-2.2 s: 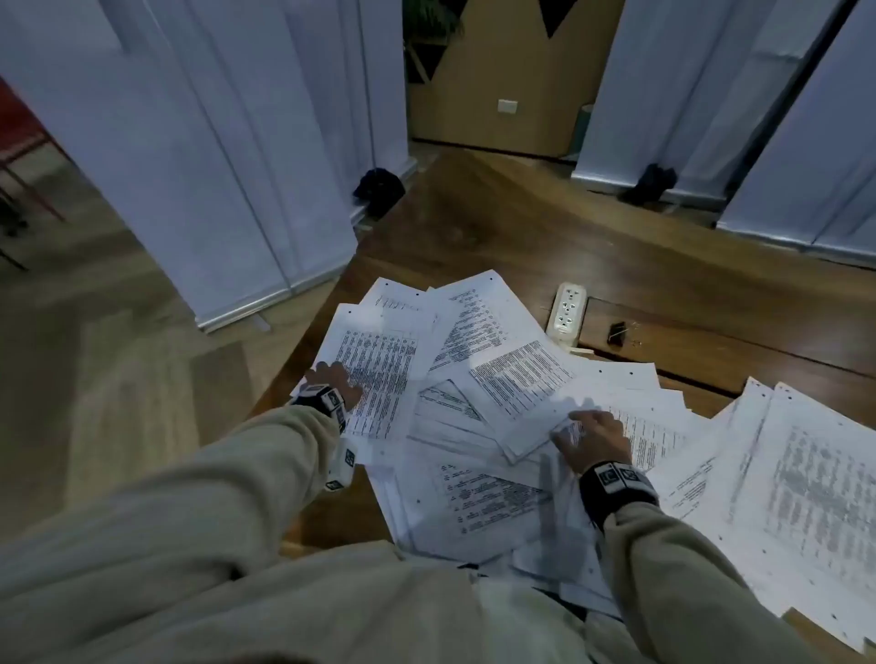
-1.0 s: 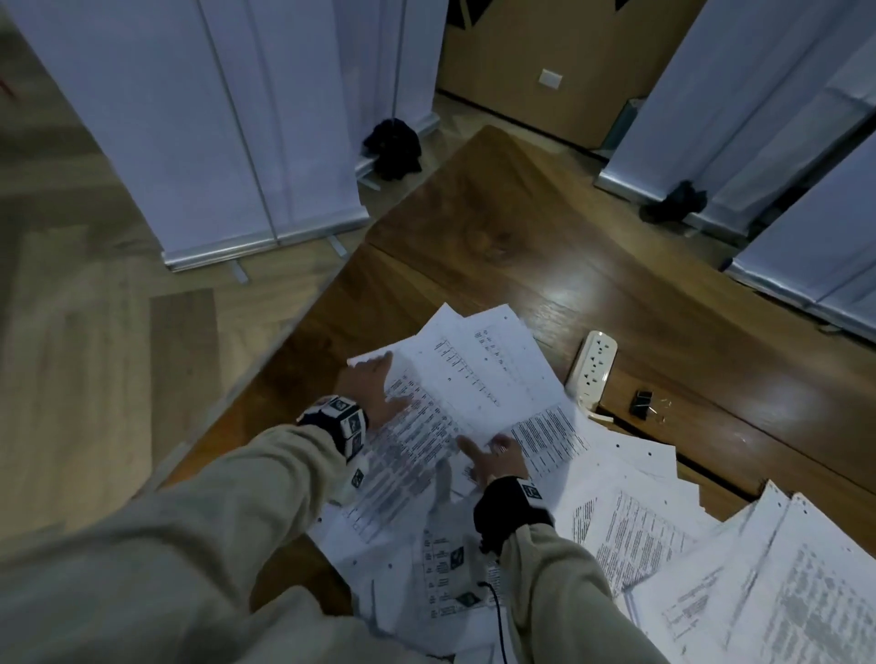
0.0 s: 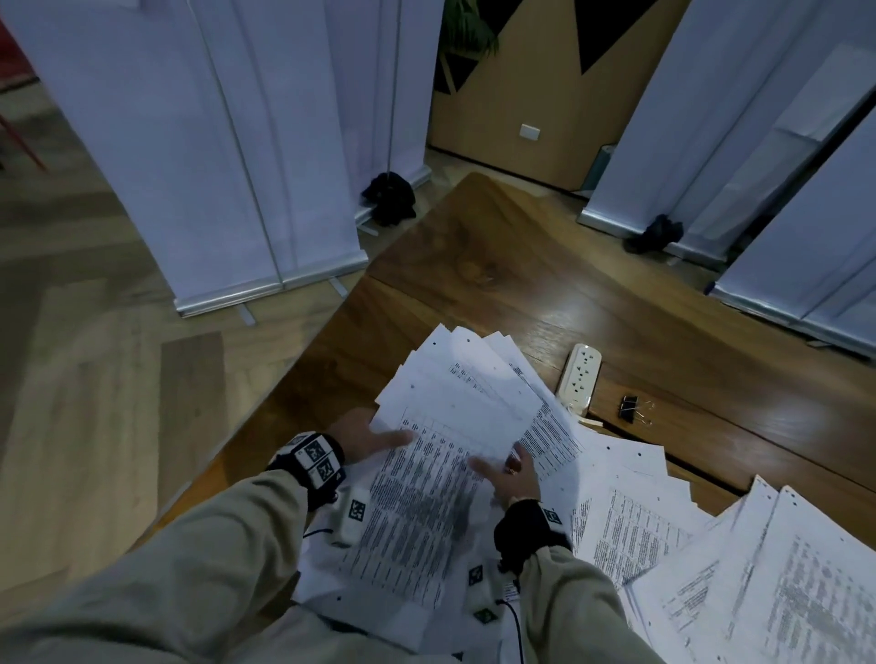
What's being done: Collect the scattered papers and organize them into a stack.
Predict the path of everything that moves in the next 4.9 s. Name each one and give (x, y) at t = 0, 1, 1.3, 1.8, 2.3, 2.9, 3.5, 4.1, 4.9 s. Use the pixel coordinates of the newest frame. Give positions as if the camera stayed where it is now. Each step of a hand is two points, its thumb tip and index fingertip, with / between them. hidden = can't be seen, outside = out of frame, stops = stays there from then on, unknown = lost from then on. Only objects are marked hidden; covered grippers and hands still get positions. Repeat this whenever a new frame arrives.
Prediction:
stack of printed papers: (418, 500) (532, 546) (537, 541) (539, 518) (542, 532) (567, 545) (510, 539) (498, 543) (500, 541)
left hand: (414, 430)/(387, 443) (488, 422)/(454, 436) (482, 422)/(472, 423) (469, 430)/(453, 421) (512, 464)/(507, 453) (459, 464)/(451, 457) (447, 473)/(399, 438) (450, 476)/(426, 469) (415, 371)/(403, 345)
right hand: (471, 460)/(513, 446) (577, 545)/(583, 535) (580, 545)/(585, 537) (582, 521)/(584, 532) (577, 534)/(600, 520) (617, 543)/(622, 543) (537, 524)/(561, 514) (515, 536)/(556, 495) (532, 545)/(554, 521)

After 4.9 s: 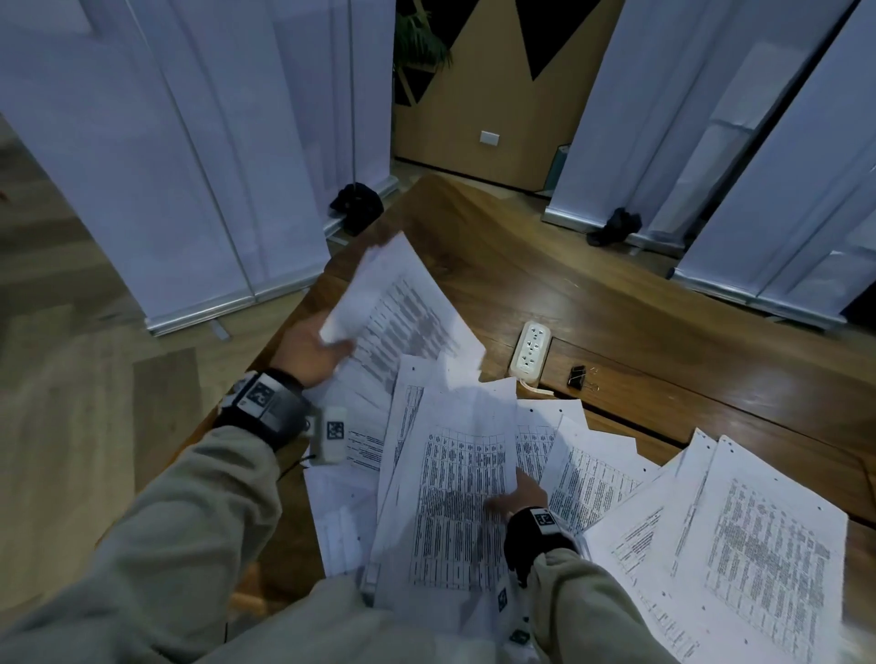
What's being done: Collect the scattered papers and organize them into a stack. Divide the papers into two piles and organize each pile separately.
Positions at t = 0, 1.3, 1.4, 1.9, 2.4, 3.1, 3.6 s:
stack of printed papers: (456, 504) (504, 493) (502, 501) (501, 501) (501, 497) (531, 412) (604, 462)
left hand: (356, 342)/(346, 320) (392, 462)/(359, 450) (400, 454)/(352, 436) (411, 464)/(359, 444) (428, 451)/(425, 449) (496, 419)/(504, 388) (574, 428)/(558, 412)
right hand: (485, 503)/(507, 482) (554, 494)/(561, 478) (552, 505)/(562, 482) (544, 511)/(555, 512) (549, 505)/(551, 510) (562, 440)/(558, 431) (650, 489)/(657, 478)

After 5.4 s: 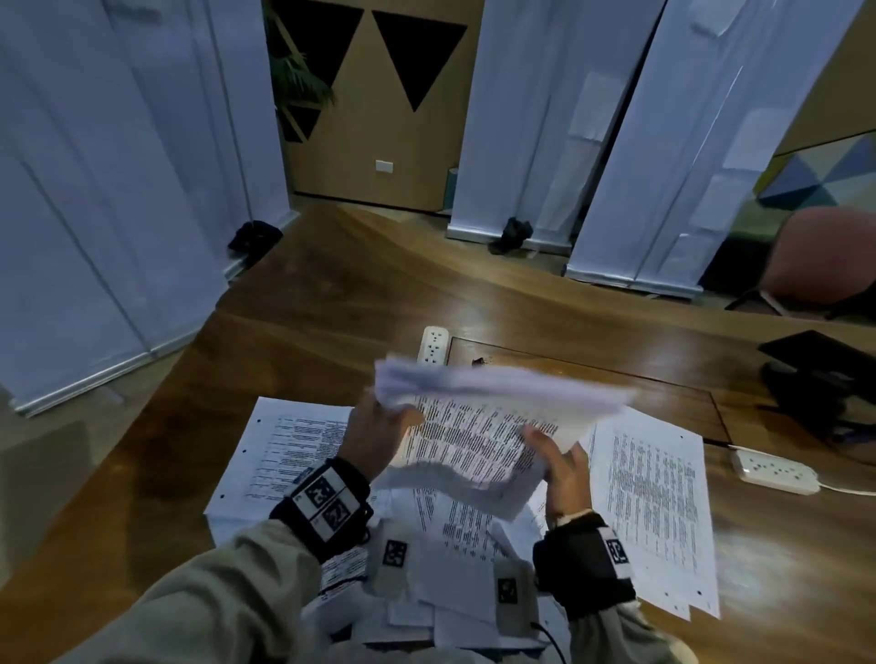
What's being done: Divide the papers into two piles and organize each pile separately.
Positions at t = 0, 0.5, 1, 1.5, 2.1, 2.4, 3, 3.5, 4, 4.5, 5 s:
stack of printed papers: (476, 435) (474, 410) (457, 429) (453, 428) (461, 427) (456, 410) (447, 397) (199, 451) (147, 489) (173, 493) (173, 493)
stack of printed papers: (281, 459) (281, 459) (281, 459) (281, 459) (281, 459) (281, 459) (281, 459) (281, 459) (347, 442) (346, 444) (365, 463)
left hand: (425, 407)/(421, 403) (424, 408)/(415, 382) (419, 428)/(402, 400) (412, 413)/(397, 395) (398, 350)/(395, 354) (402, 413)/(399, 396) (392, 430)/(386, 423) (159, 475)/(139, 456) (95, 511)/(87, 494) (138, 506)/(110, 472) (327, 495)/(291, 503)
right hand: (504, 412)/(514, 420) (504, 425)/(522, 408) (486, 453)/(507, 427) (480, 461)/(496, 439) (488, 455)/(502, 435) (490, 432)/(499, 419) (469, 464)/(474, 462) (222, 524)/(250, 482) (290, 533)/(308, 464) (328, 503)/(354, 465) (386, 527)/(401, 486)

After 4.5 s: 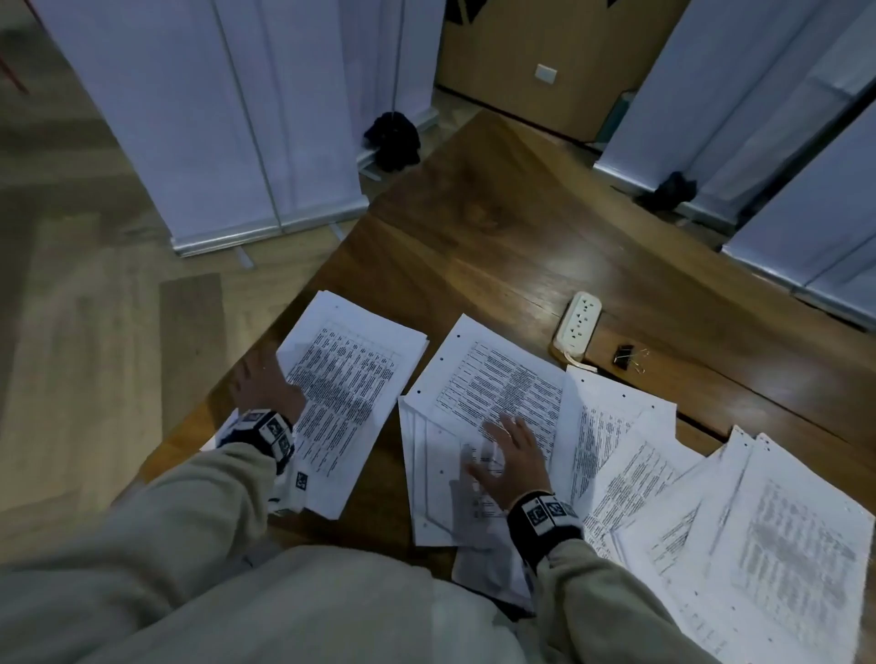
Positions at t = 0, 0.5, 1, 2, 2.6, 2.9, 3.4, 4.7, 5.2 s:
stack of printed papers: (490, 404) (506, 431) (530, 473) (542, 480) (648, 443) (696, 412) (610, 527) (623, 512) (595, 500)
left hand: (291, 392)/(273, 354) (453, 441)/(411, 430) (487, 433)/(471, 380) (503, 418)/(503, 405) (587, 404)/(581, 378) (626, 398)/(638, 382) (548, 466)/(516, 440) (542, 327)/(525, 318) (535, 447)/(518, 429)
right hand: (463, 457)/(485, 422) (504, 494)/(523, 457) (522, 536)/(531, 502) (552, 542)/(592, 482) (648, 464)/(626, 442) (709, 459)/(655, 449) (631, 536)/(641, 529) (658, 511)/(654, 536) (646, 513)/(623, 519)

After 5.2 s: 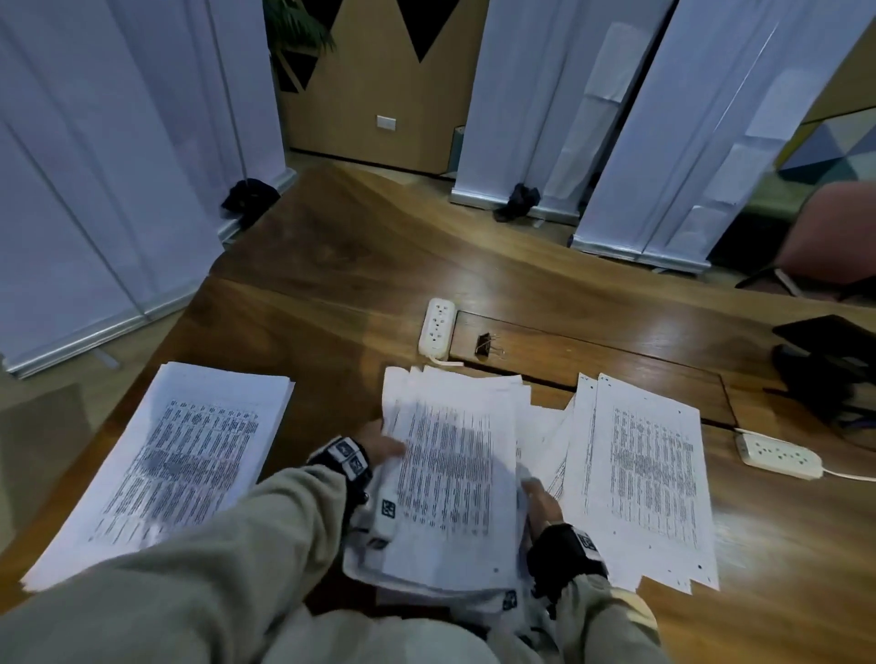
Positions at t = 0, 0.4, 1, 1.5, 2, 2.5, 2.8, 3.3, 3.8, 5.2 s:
stack of printed papers: (449, 476) (467, 473) (483, 348) (458, 403) (461, 402) (452, 371) (437, 380) (433, 372) (428, 382) (626, 568)
left hand: (410, 450)/(396, 439) (428, 433)/(403, 426) (407, 354)/(414, 335) (415, 372)/(406, 346) (403, 347)/(409, 352) (387, 358)/(383, 332) (389, 387)/(391, 365) (372, 371)/(375, 351) (367, 381)/(371, 367) (574, 455)/(531, 437)
right hand: (516, 474)/(501, 488) (490, 502)/(502, 497) (513, 403)/(530, 384) (506, 417)/(526, 389) (496, 413)/(515, 391) (493, 399)/(506, 376) (466, 399)/(481, 374) (477, 392)/(487, 370) (468, 403)/(477, 381) (683, 578)/(669, 565)

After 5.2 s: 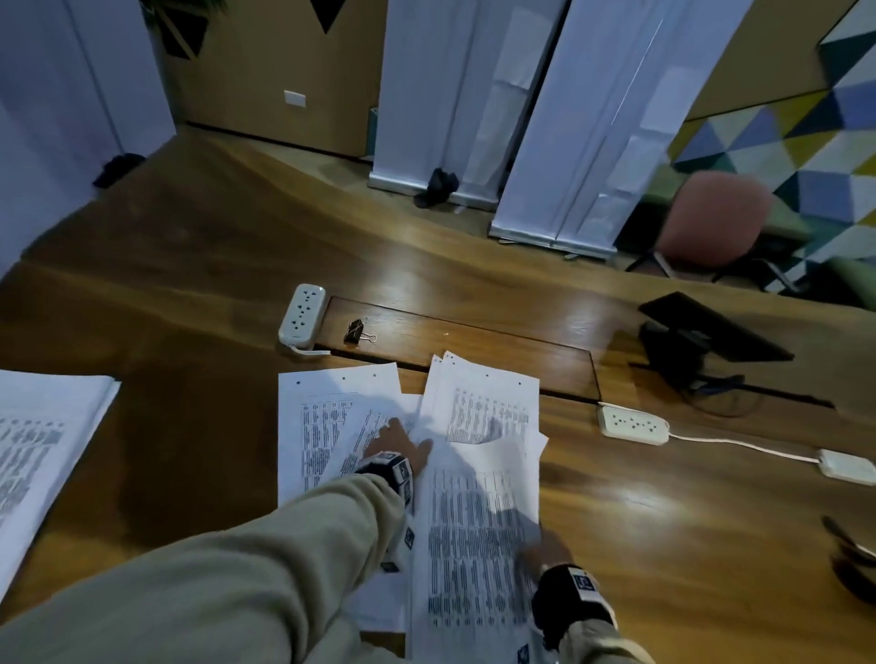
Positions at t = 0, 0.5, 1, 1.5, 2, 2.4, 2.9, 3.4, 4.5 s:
stack of printed papers: (476, 548) (508, 539) (470, 502) (406, 498) (363, 454) (341, 474) (373, 484) (380, 489) (292, 397)
fanned pile of printed sheets: (482, 411) (462, 390) hidden hidden hidden hidden hidden hidden hidden
left hand: (431, 439)/(395, 425) (420, 414)/(416, 417) (451, 477)/(425, 464) (361, 488)/(342, 455) (325, 448)/(315, 456) (311, 462)/(265, 459) (329, 471)/(303, 465) (347, 476)/(340, 466) (216, 393)/(219, 364)
right hand: (524, 551)/(518, 540) (538, 549)/(550, 566) (499, 524)/(501, 536) (452, 545)/(455, 518) (426, 514)/(433, 479) (390, 528)/(405, 476) (418, 497)/(449, 476) (424, 521)/(449, 482) (348, 416)/(377, 394)

